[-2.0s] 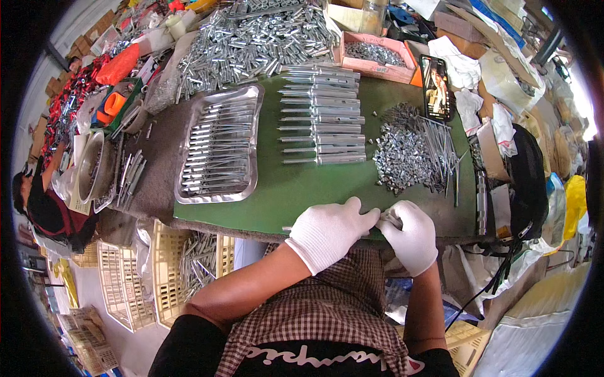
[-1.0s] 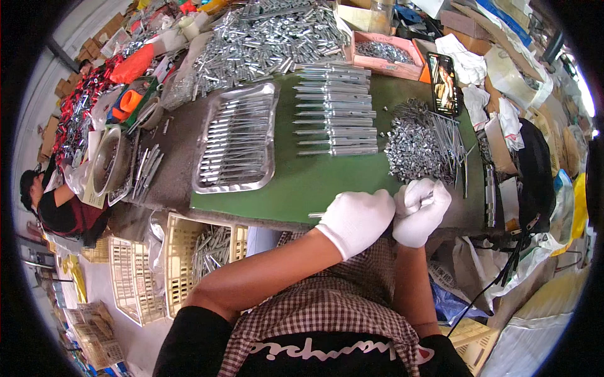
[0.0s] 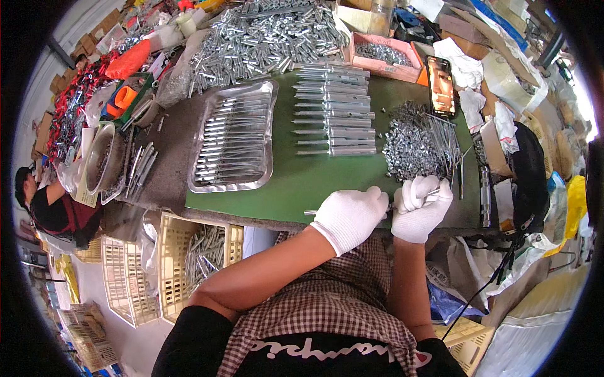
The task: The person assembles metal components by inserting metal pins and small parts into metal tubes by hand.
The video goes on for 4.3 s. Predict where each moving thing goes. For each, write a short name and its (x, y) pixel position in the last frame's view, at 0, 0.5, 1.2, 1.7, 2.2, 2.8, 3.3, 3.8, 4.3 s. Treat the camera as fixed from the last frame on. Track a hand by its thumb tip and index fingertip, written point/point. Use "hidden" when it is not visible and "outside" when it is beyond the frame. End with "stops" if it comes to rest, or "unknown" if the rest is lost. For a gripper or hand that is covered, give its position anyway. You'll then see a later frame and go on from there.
metal tube with rod: (352, 210) (365, 208) hidden hidden hidden hidden hidden hidden hidden
metal tube with rod: (339, 152) (339, 152) (339, 152) (339, 152) (339, 154) (329, 165) (324, 158) stops
small metal hand tool: (428, 195) (430, 200) hidden hidden (387, 240) hidden hidden hidden hidden
crumpled white cloth with red marks: (505, 127) (505, 127) (505, 127) (505, 127) (505, 127) (505, 127) (503, 126) (407, 212) (512, 127)
left hand: (379, 213)/(374, 205) (383, 208)/(380, 205) (273, 263)/(270, 246) (201, 267)/(201, 259) (353, 185)/(359, 168) (348, 170)/(346, 160) (345, 161)/(342, 153) stops
right hand: (449, 180)/(425, 201) (450, 187)/(423, 207) (359, 235)/(368, 238) (401, 244)/(407, 242) (373, 242)/(370, 230) (473, 162)/(479, 154) (510, 127)/(515, 123) (403, 229)/(409, 212) (511, 130)/(518, 122)

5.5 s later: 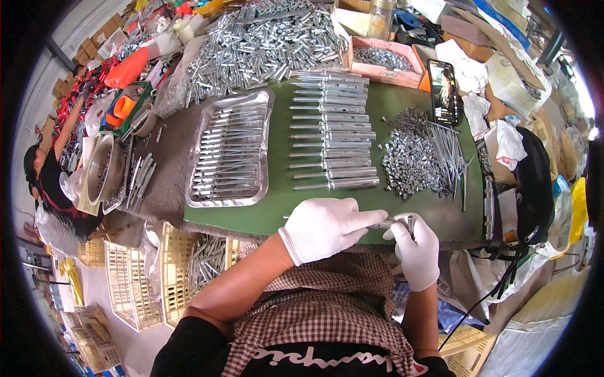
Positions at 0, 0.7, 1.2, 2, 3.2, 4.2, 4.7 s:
metal tube with rod: (344, 221) (334, 221) (331, 223) (344, 226) (342, 228) (350, 229) (352, 229)
small metal hand tool: (411, 226) (401, 204) (394, 228) (421, 208) (400, 225) (431, 194) (445, 195)
left hand: (360, 231)/(377, 216) (353, 224)/(368, 218) (350, 226)/(362, 216) (368, 226)/(377, 219) (366, 229)/(373, 220) (375, 230)/(380, 222) (375, 230)/(382, 223)
right hand: (395, 226)/(392, 226) (392, 204)/(392, 191) (386, 226)/(387, 213) (407, 207)/(419, 202) (389, 225)/(392, 217) (426, 193)/(433, 188) (438, 194)/(444, 191)

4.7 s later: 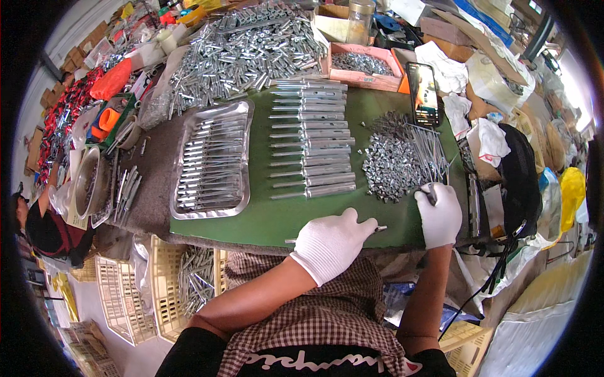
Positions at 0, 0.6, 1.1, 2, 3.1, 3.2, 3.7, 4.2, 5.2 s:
metal tube with rod: (337, 235) (338, 232) (338, 234) (333, 232) (274, 242) (214, 265) hidden hidden hidden
metal tube with rod: (316, 191) (316, 191) (316, 191) (316, 191) (316, 191) (316, 191) (314, 191) (310, 212) (326, 232)
small metal hand tool: (428, 196) (411, 219) (392, 232) (387, 228) (406, 219) (401, 218) (390, 224) (389, 216) (418, 186)
left hand: (359, 235)/(365, 227) (359, 232)/(367, 224) (361, 236)/(370, 223) (352, 232)/(368, 216) (297, 244)/(294, 231) (230, 264)/(223, 253) (337, 208)/(337, 196) (333, 221)/(336, 204) (346, 233)/(357, 226)
right hand: (421, 195)/(427, 191) (401, 220)/(404, 214) (382, 233)/(387, 227) (379, 230)/(387, 224) (423, 198)/(406, 214) (410, 201)/(399, 205) (400, 198)/(381, 197) (383, 208)/(366, 204) (409, 184)/(408, 179)

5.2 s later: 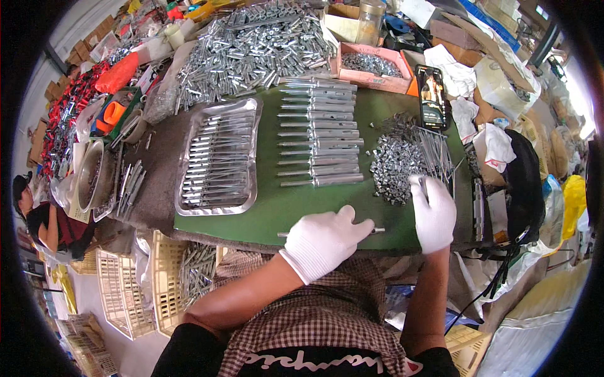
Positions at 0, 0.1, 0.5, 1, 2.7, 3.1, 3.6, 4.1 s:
metal tube with rod: (332, 233) (333, 233) (334, 232) (336, 237) (338, 231) (337, 233) (324, 231) (196, 287)
small metal hand tool: (424, 188) (415, 167) (407, 154) (391, 235) (400, 228) (411, 221) (422, 217) (400, 216)
left hand: (351, 234)/(363, 227) (351, 233)/(362, 227) (354, 232)/(364, 226) (358, 234)/(369, 223) (358, 234)/(373, 219) (357, 235)/(369, 222) (354, 232)/(347, 225) (211, 272)/(201, 254)
right hand: (415, 187)/(415, 181) (411, 166)/(412, 161) (405, 157)/(409, 151) (380, 233)/(384, 226) (385, 225)/(393, 219) (430, 196)/(407, 221) (442, 204)/(414, 222) (416, 192)/(400, 183)

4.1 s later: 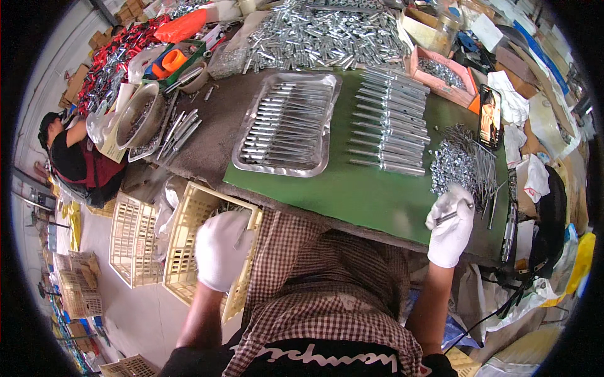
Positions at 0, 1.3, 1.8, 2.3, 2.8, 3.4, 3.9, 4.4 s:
metal tube with rod: (389, 167) (390, 209) (388, 208) (396, 210) (387, 214) (388, 213) (383, 222) (383, 223)
small metal hand tool: (446, 218) (438, 220) (441, 217) (444, 220) (449, 222) (448, 224) (467, 171) (454, 212)
left hand: (250, 233)/(245, 213) (406, 219)/(412, 198) (402, 220)/(406, 206) (410, 224)/(408, 210) (402, 221)/(424, 213) (411, 224)/(424, 218) (400, 227)/(412, 222) (401, 225)/(414, 219)
right hand: (465, 198)/(453, 187) (426, 218)/(418, 216) (431, 215)/(422, 212) (448, 211)/(428, 214) (439, 215)/(432, 228) (439, 214)/(431, 233) (462, 170)/(464, 165) (440, 212)/(445, 204)

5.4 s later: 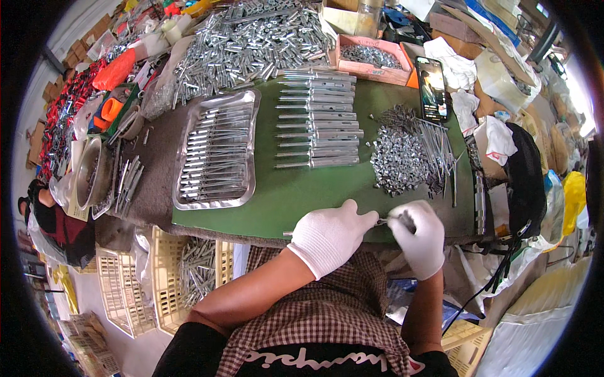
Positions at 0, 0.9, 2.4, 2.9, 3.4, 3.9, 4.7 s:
metal tube with rod: (336, 227) (335, 230) (223, 249) hidden hidden hidden hidden
metal tube with rod: (319, 162) (319, 162) (319, 162) (319, 175) (335, 217) (334, 220) (333, 225)
small metal hand tool: (407, 221) (390, 224) (400, 213) (394, 215) (397, 209) (402, 215) (402, 156)
left hand: (357, 228)/(366, 219) (355, 230)/(371, 215) (256, 248)/(256, 228) (335, 181)/(335, 169) (350, 230)/(357, 210) (354, 225)/(370, 217) (352, 225)/(360, 219)
right hand: (393, 222)/(396, 217) (384, 226)/(394, 222) (413, 185)/(392, 177) (402, 192)/(383, 190) (389, 205)/(372, 207) (388, 211)/(383, 227) (401, 159)/(403, 152)

